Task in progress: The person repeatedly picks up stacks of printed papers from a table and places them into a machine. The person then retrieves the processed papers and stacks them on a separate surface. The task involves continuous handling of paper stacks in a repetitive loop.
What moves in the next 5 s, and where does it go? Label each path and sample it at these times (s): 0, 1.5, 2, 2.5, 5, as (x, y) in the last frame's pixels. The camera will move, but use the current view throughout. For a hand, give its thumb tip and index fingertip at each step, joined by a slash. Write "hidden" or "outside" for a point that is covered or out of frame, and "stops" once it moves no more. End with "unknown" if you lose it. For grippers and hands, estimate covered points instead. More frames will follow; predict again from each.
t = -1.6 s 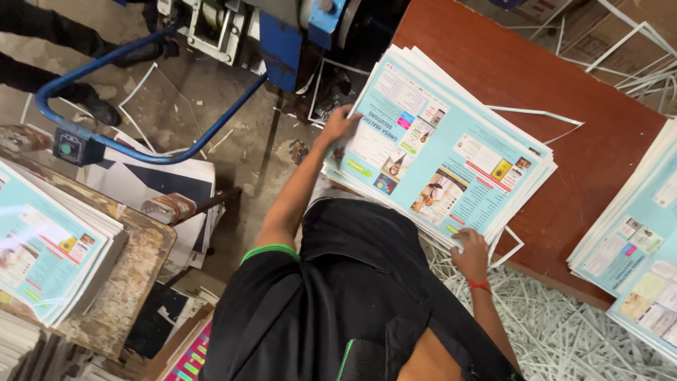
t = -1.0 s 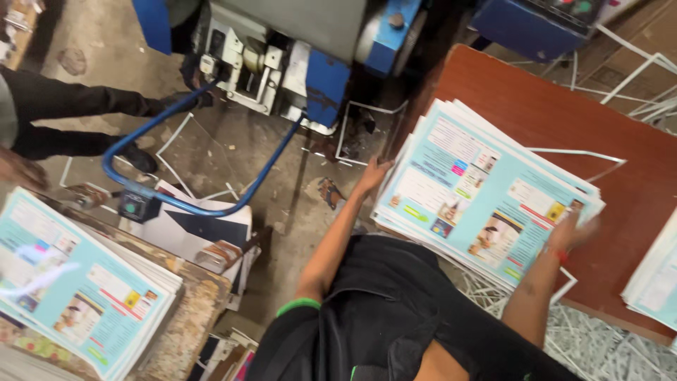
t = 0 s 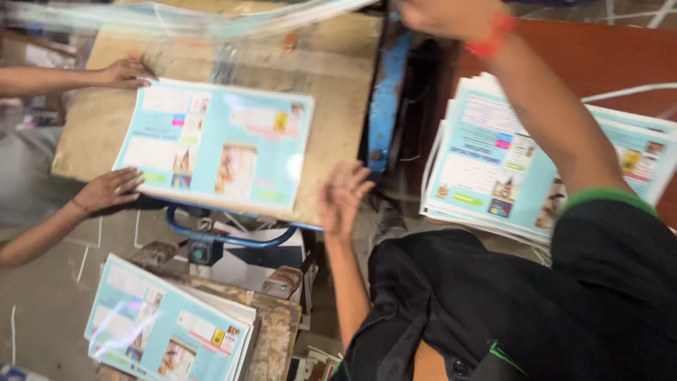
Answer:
light blue printed sheet: (212, 145) hidden (197, 20) (274, 32) (509, 147)
light blue printed sheet: (164, 326) (164, 326) (164, 326) (164, 326) (276, 32)
left hand: (320, 182)/(343, 162) (370, 195)/(372, 193) (364, 195)/(372, 186) (310, 169)/(338, 146) (291, 163)/(317, 143)

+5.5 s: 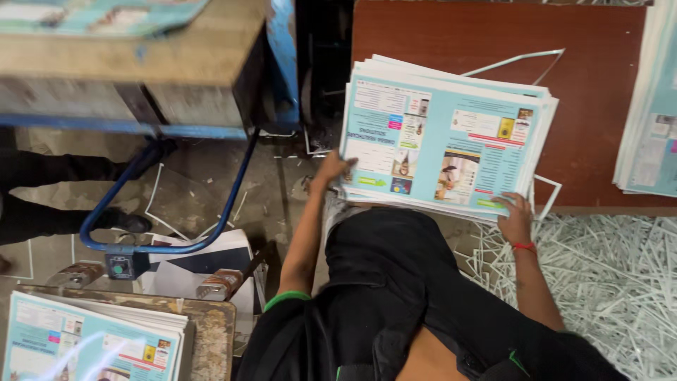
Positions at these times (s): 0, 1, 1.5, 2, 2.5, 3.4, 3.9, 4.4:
light blue printed sheet: (439, 143) (343, 115) (343, 115) (343, 115) hidden hidden hidden hidden
light blue printed sheet: (95, 15) (87, 30) (82, 38) (28, 49) (435, 147) (306, 120) stops
light blue printed sheet: (90, 347) (90, 347) (90, 347) (90, 347) hidden hidden (150, 42) hidden
left hand: (356, 157)/(353, 152) (305, 183)/(312, 190) (281, 189)/(294, 186) (183, 166)/(204, 139) (354, 153)/(345, 153) (281, 181)/(289, 183) (258, 193)/(271, 187) (173, 180)/(195, 152)
right hand: (501, 216)/(490, 198) (433, 72)/(440, 51) (206, 63)/(183, 46) (336, 2)/outside (502, 212)/(498, 191) (453, 113)/(471, 92) (196, 54)/(181, 38) unknown

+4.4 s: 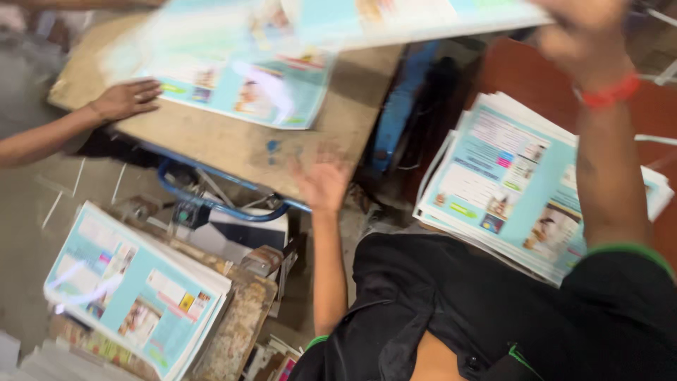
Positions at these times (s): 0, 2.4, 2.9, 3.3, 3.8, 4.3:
light blue printed sheet: (227, 85) (308, 3) (542, 195) (548, 199) stops
left hand: (291, 161)/(323, 141) (311, 147)/(340, 129) (432, 160)/(438, 162) (415, 149)/(417, 152) (419, 170)/(420, 169) (359, 195)/(369, 193)

